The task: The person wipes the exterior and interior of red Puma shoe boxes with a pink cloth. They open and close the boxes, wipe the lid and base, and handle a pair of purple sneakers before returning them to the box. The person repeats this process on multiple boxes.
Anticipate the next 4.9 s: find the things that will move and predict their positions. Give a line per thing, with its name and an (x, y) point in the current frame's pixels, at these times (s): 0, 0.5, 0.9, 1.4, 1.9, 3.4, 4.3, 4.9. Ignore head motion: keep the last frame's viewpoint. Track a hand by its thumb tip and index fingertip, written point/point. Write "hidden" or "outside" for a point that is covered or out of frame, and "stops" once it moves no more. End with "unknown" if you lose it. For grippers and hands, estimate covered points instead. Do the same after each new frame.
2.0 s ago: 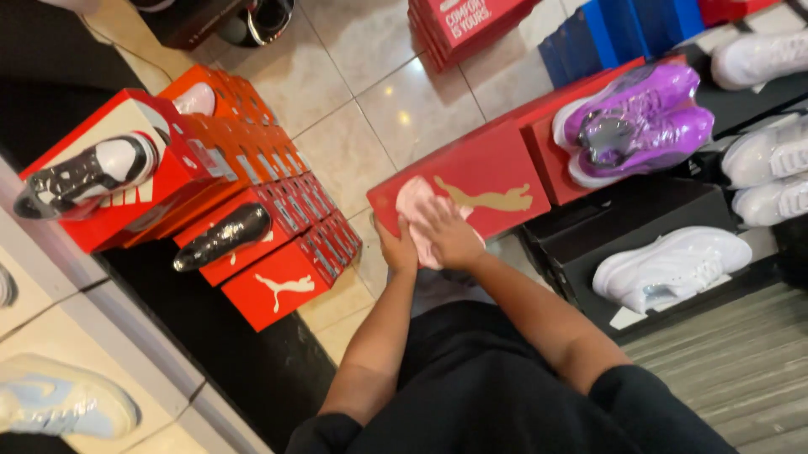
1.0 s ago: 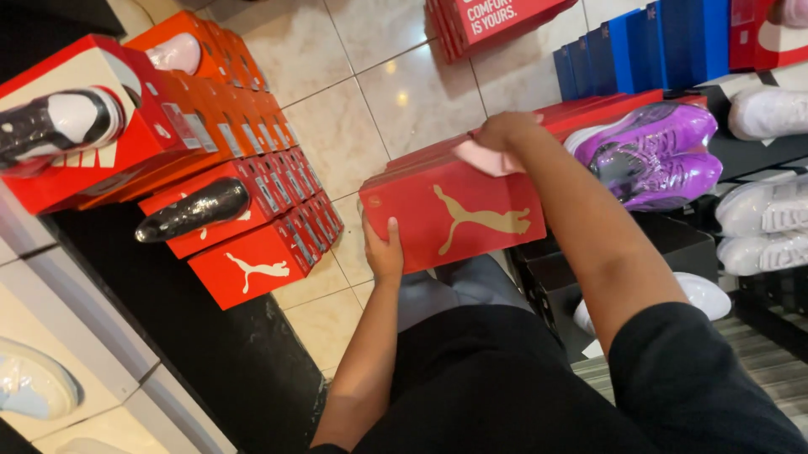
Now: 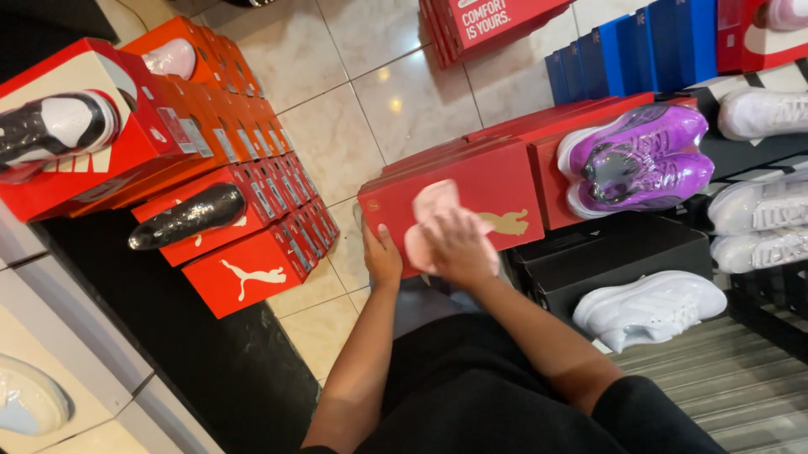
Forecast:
pink cloth: (441, 221) (506, 155) (509, 193) (501, 191) (520, 219) (390, 244) (384, 228) (376, 281)
red Puma shoe box with gold logo: (451, 206) (450, 213) (449, 212) (444, 207) (440, 205) (446, 203) (449, 213) (449, 249)
left hand: (382, 223)/(364, 211) (379, 223)/(362, 211) (378, 221)/(361, 210) (380, 219)/(355, 201) (379, 219)/(354, 202) (370, 229)/(366, 222) (361, 219)/(360, 211) (372, 284)/(385, 279)
right hand: (432, 251)/(420, 221) (513, 122)/(507, 125) (512, 187)/(528, 163) (480, 206)/(494, 178) (527, 187)/(531, 185) (458, 215)/(508, 148) (462, 218)/(510, 150) (548, 260)/(604, 250)

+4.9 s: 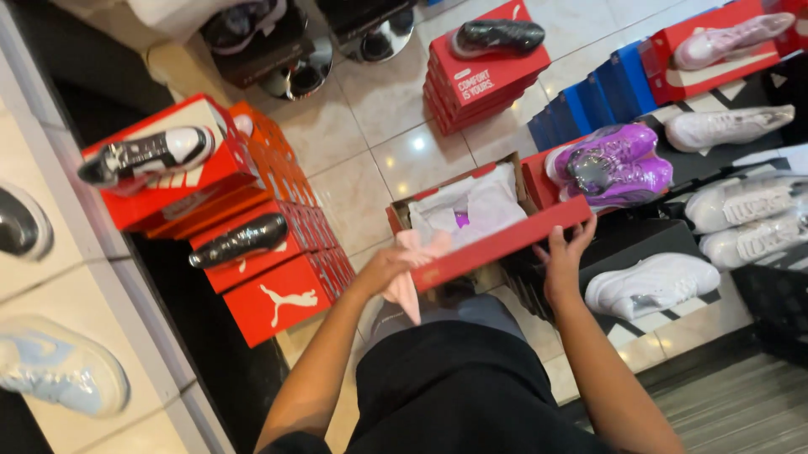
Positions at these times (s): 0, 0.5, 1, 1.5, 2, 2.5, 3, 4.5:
pink cloth: (414, 262) (492, 289) (548, 272) (553, 268) (494, 265) (471, 293) (542, 268) (534, 260)
red Puma shoe box with gold logo: (473, 227) (494, 255) stops
left hand: (411, 263)/(421, 262) (504, 324)/(518, 298) (546, 319)/(555, 298) (561, 311)/(571, 292) (505, 302)/(515, 278) (454, 337)/(475, 325) (547, 300)/(562, 283) (534, 290)/(544, 278)
right hand: (555, 225)/(599, 215) (561, 309)/(602, 310) (552, 323)/(593, 317) (550, 325)/(590, 320) (546, 325)/(588, 320) (548, 325)/(586, 321) (547, 324)/(588, 321) (544, 319)/(587, 318)

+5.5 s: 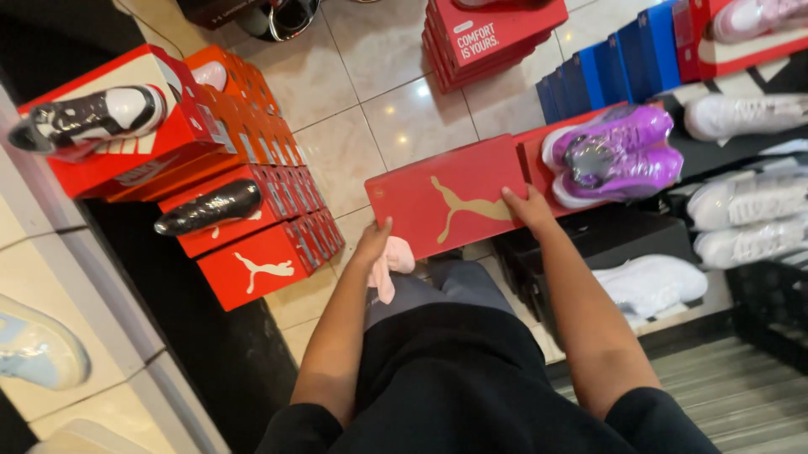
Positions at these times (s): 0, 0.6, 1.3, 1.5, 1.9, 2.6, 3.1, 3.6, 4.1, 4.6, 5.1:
pink cloth: (391, 264) (360, 318) (310, 375) (309, 354) (306, 336) (296, 321) (362, 332) (462, 212) (423, 185) (387, 168) (470, 148)
red Puma shoe box with gold logo: (448, 198) (424, 243) (349, 328) (337, 311) (332, 298) (321, 288) (331, 282) stops
red Puma shoe box with gold logo: hidden (458, 178) (458, 178) (458, 178) (458, 178) (458, 178) (458, 178) (458, 178) (454, 204) (467, 205) (463, 212)
left hand: (396, 213)/(384, 217) (356, 279)/(355, 268) (309, 348)/(313, 343) (307, 334)/(307, 331) (299, 316)/(298, 314) (289, 300)/(278, 298) (344, 329)/(353, 323) (384, 226)/(373, 221) (386, 204)/(376, 200) (391, 204)/(380, 201) (391, 210)/(380, 205)
right hand: (498, 190)/(514, 185) (477, 242)/(486, 223) (372, 333)/(382, 316) (361, 314)/(371, 299) (358, 298)/(367, 287) (345, 288)/(355, 274) (371, 343)/(378, 321) (448, 242)/(469, 215) (411, 212)/(411, 186) (366, 171)/(387, 171) (455, 153)/(461, 144)

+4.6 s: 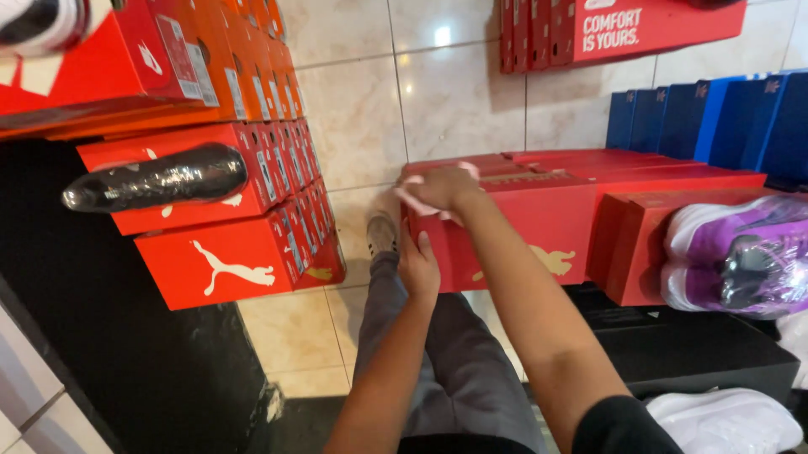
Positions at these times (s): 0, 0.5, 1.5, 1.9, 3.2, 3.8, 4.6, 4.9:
pink cloth: (432, 192) (540, 186) (561, 240) (468, 217) (518, 249) (516, 271) (479, 280) (557, 274)
red Puma shoe box with gold logo: (497, 233) (490, 240) (471, 234) (479, 225) (480, 228) (479, 226) (484, 225) (490, 227)
left hand: (422, 233)/(405, 220) (419, 240)/(404, 226) (408, 237)/(394, 225) (407, 236)/(396, 224) (405, 235)/(396, 219) (405, 234)/(392, 216) (407, 235)/(393, 220) (416, 240)/(399, 224)
right hand: (407, 194)/(427, 191) (520, 189)/(527, 174) (565, 220)/(572, 216) (440, 251)/(446, 214) (479, 277)/(487, 243) (499, 272)/(534, 264) (502, 281)/(496, 272) (591, 273)/(580, 263)

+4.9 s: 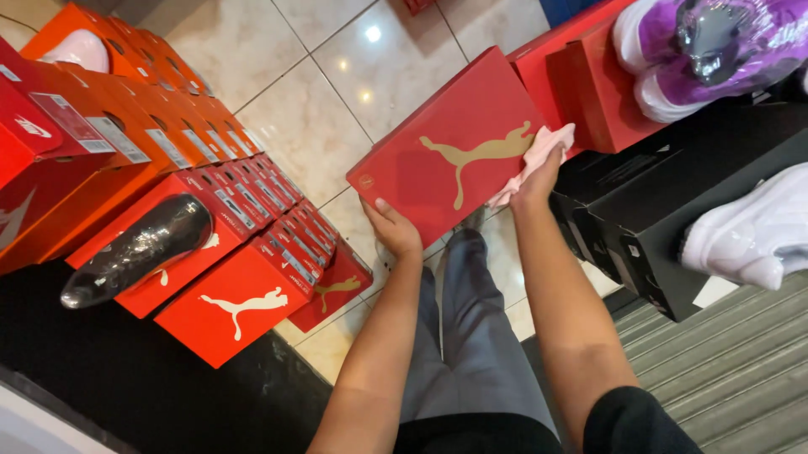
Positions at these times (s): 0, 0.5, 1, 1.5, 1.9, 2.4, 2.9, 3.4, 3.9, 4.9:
pink cloth: (537, 159) (425, 264) (375, 252) (342, 190) (348, 193) (343, 188) (519, 223) (536, 215) (562, 213) (470, 207)
red Puma shoe box with gold logo: (448, 149) (444, 147) (441, 151) (437, 149) (438, 146) (449, 136) (488, 184) (509, 174) (504, 172) (494, 172)
left hand: (381, 194)/(360, 188) (381, 196)/(361, 187) (358, 251)/(363, 241) (349, 189)/(347, 187) (358, 190)/(354, 188) (342, 221)/(340, 205) (519, 228)/(529, 215) (551, 240)/(565, 217) (561, 242)/(586, 224) (487, 224)/(492, 201)
right hand: (564, 137)/(556, 138) (429, 250)/(424, 252) (426, 223)/(428, 209) (455, 150)/(490, 69) (454, 148)/(489, 67) (548, 110)/(594, 65) (621, 218)/(632, 202) (637, 210)/(645, 189) (635, 206)/(641, 187) (630, 197)/(640, 183)

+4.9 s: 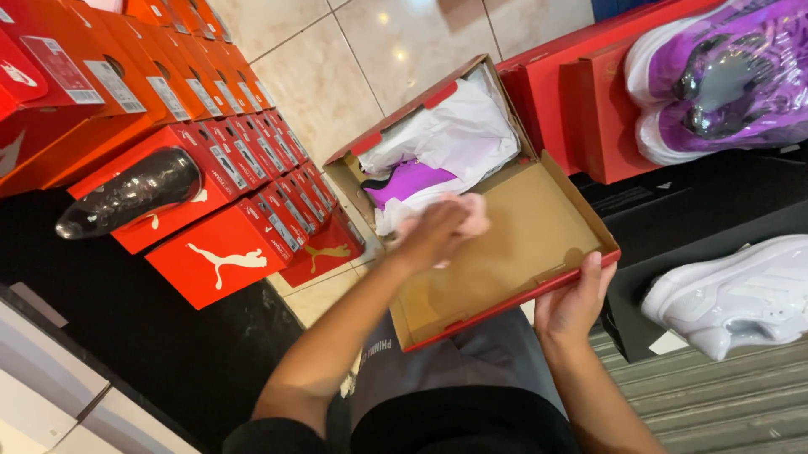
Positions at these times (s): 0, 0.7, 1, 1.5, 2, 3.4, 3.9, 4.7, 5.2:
pink cloth: (452, 222) (541, 227) (282, 193) (367, 245) (327, 344) (279, 306) (374, 300) (415, 165) (373, 149)
red Puma shoe box with gold logo: (467, 204) (466, 205) (438, 177) (423, 165) (390, 282) (303, 274) (311, 268) stops
left hand: (465, 241)/(474, 221) (539, 247)/(574, 222) (295, 207)/(281, 174) (363, 207)/(350, 200) (332, 318)/(328, 298) (268, 292)/(261, 290) (357, 297)/(368, 285) (356, 165)/(351, 164) (361, 172)/(353, 169)
right hand: (598, 255)/(616, 241) (591, 260)/(600, 235) (545, 197)/(573, 164) (478, 126)/(500, 106) (445, 276)/(464, 244) (319, 263)/(338, 243) (381, 323)/(380, 285) (405, 200)/(398, 181) (339, 158)/(354, 155)

